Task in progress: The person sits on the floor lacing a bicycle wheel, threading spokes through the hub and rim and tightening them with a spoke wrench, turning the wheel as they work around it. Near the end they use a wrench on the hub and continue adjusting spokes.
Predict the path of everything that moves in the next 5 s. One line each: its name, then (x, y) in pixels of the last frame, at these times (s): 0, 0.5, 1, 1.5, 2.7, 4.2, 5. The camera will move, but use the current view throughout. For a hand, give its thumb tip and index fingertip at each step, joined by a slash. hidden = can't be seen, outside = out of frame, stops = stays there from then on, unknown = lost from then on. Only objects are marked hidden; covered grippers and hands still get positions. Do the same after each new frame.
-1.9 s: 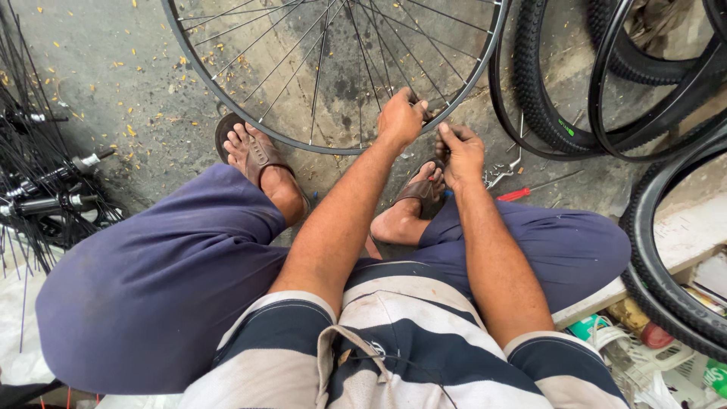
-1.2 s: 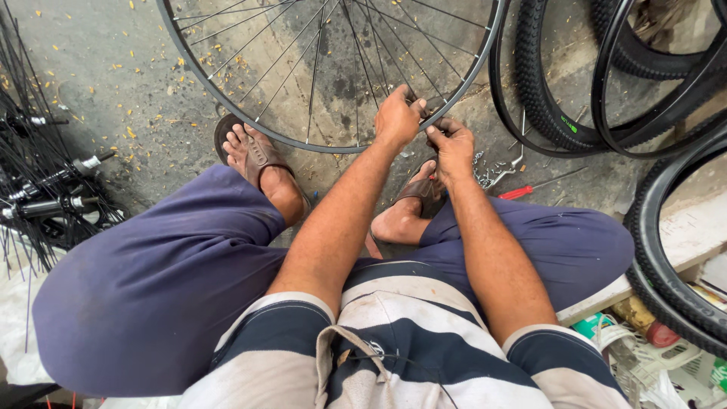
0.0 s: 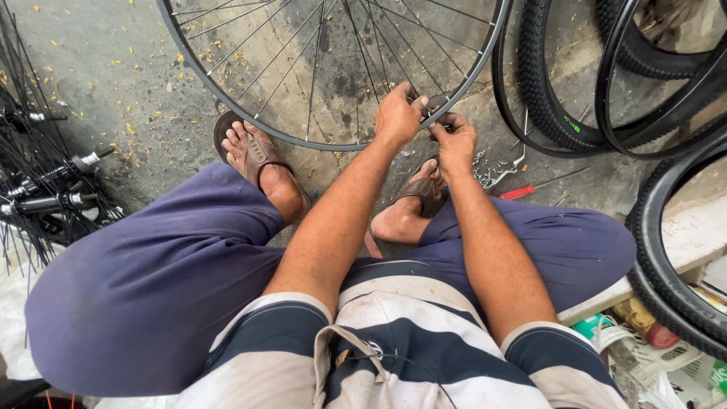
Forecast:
black spoked bicycle wheel: (334, 43) (333, 24) outside outside outside (341, 21) outside
left hand: (426, 99)/(416, 102) (422, 89)/(414, 79) (430, 114)/(421, 109) (436, 110)/(435, 106) (426, 111)/(419, 103) stops
right hand: (428, 122)/(433, 119) (422, 116)/(425, 109) (436, 119)/(443, 109) (443, 113)/(448, 107) (437, 114)/(440, 106) (443, 118)/(441, 111) (446, 100)/(434, 105)

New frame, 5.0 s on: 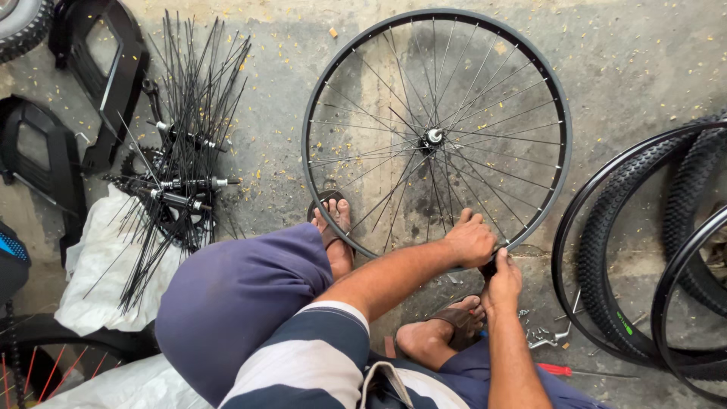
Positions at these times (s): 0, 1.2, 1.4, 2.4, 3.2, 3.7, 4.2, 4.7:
black spoked bicycle wheel: (435, 139) (424, 140) (425, 141) (428, 143) (433, 147) (430, 146) (422, 139) (417, 139)
small dark spoke wrench: (488, 268) (478, 261) (478, 260) (480, 258) (481, 253) (481, 257) (481, 262) hidden
left hand: (489, 253)/(482, 247) (455, 153)/(449, 150) (427, 141)/(406, 136) (414, 115)/(411, 115) (381, 140)/(377, 143) (367, 179)/(362, 187) (441, 212)/(433, 206) (431, 230)/(419, 202)
right hand: (505, 250)/(492, 250) (495, 241)/(484, 245) (494, 240)/(482, 242) (496, 237)/(483, 240) (496, 229)/(483, 235) (492, 231)/(485, 239) (490, 239)/(483, 244) (533, 200)/(533, 201)

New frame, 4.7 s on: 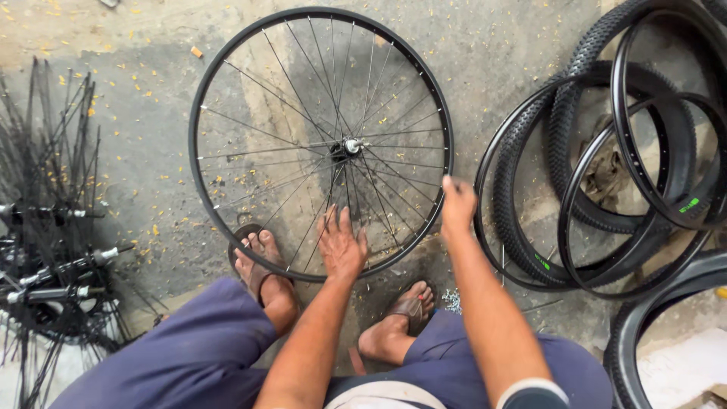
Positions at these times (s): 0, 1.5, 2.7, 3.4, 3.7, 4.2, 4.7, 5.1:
black spoked bicycle wheel: (324, 145) (320, 153) (310, 154) (323, 154) (325, 154) (329, 155) (325, 155) (323, 152)
left hand: (363, 233)/(343, 209) (352, 248)/(345, 226) stops
right hand: (446, 178)/(446, 178) (428, 62)/(426, 60) (448, 129)/(451, 127) (405, 47)/(404, 32) (383, 40)/(380, 25) (385, 41)/(385, 28) (386, 40)/(384, 26) (440, 64)/(441, 49)

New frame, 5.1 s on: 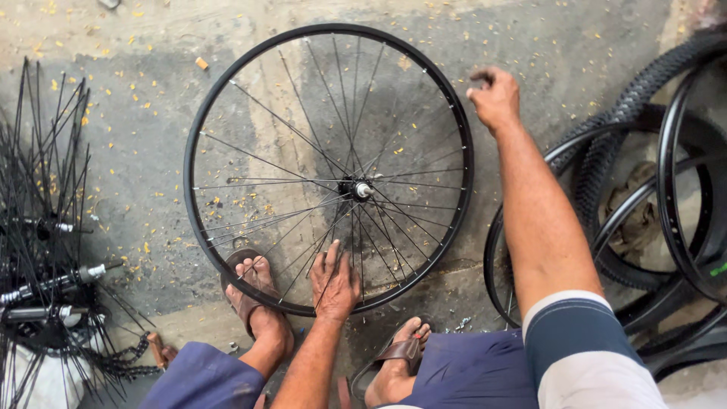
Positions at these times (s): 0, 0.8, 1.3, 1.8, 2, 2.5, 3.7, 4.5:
black spoked bicycle wheel: (332, 173) (330, 163) (325, 166) (317, 192) (318, 198) (330, 230) (331, 211) (358, 171)
small dark spoke wrench: (479, 81) (404, 307) (404, 298) (405, 299) (409, 299) (437, 276) (387, 280) hidden
left hand: (355, 272)/(347, 253) (354, 267)/(346, 247) (355, 267)/(346, 247) (350, 267)/(344, 250) (353, 269)/(346, 254) (352, 269)/(344, 249) (378, 276)/(372, 259) (415, 270)/(403, 254)
right hand: (469, 92)/(472, 75) (395, 314)/(397, 303) (396, 305)/(399, 296) (399, 311)/(400, 302) (405, 306)/(406, 296) (430, 280)/(430, 274) (383, 280)/(382, 269) (437, 315)/(434, 305)

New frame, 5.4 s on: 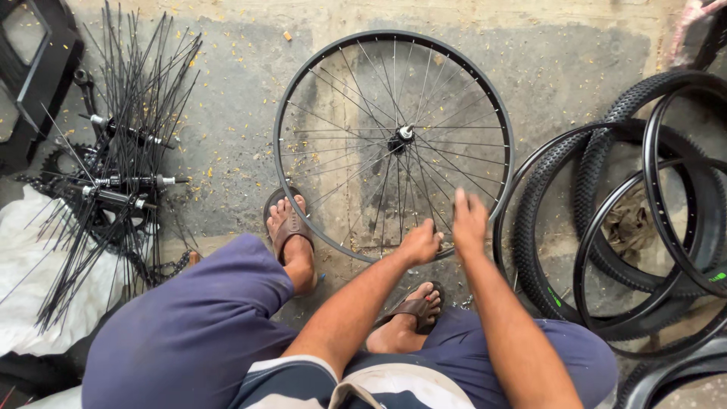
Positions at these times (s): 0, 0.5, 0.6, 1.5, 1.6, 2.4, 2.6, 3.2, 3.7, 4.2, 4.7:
black spoked bicycle wheel: (394, 145) (392, 158) (390, 159) (382, 173) (382, 173) (367, 165) (368, 175) (372, 184) (376, 188) (375, 184) (372, 167)
left hand: (444, 234)/(431, 229) (435, 252)/(425, 249) (433, 255)/(421, 252) (432, 276)/(421, 258) (427, 276)/(417, 262) (437, 227)/(431, 226) (442, 224)/(434, 217) stops
right hand: (460, 189)/(456, 205) (389, 104)/(399, 113) (385, 115)/(397, 123) (375, 143)/(385, 147) (376, 146)/(387, 150) (468, 245)/(466, 247) (459, 257)/(463, 254) (460, 251)/(463, 248) (457, 253)/(459, 251) (457, 253)/(459, 250) (454, 247)/(465, 244)

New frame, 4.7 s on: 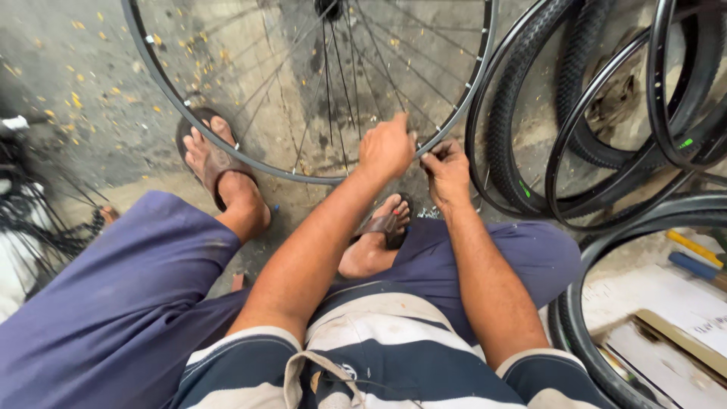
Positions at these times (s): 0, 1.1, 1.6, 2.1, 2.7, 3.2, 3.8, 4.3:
black spoked bicycle wheel: (311, 61) (326, 21) (325, 27) (330, 19) (321, 27) (318, 26) stops
left hand: (414, 131)/(403, 124) (416, 145)/(410, 138) (408, 143)/(405, 142) (411, 151)/(416, 146) (408, 149)/(416, 148) (408, 150)/(413, 148) (407, 148)/(415, 147) (416, 151)/(419, 143)
right hand: (422, 154)/(434, 149) (418, 155)/(426, 138) (421, 155)/(421, 142) (423, 153)/(424, 142) (421, 152)/(421, 140) (418, 152)/(419, 141) (418, 153)/(418, 140) (426, 148)/(435, 146)

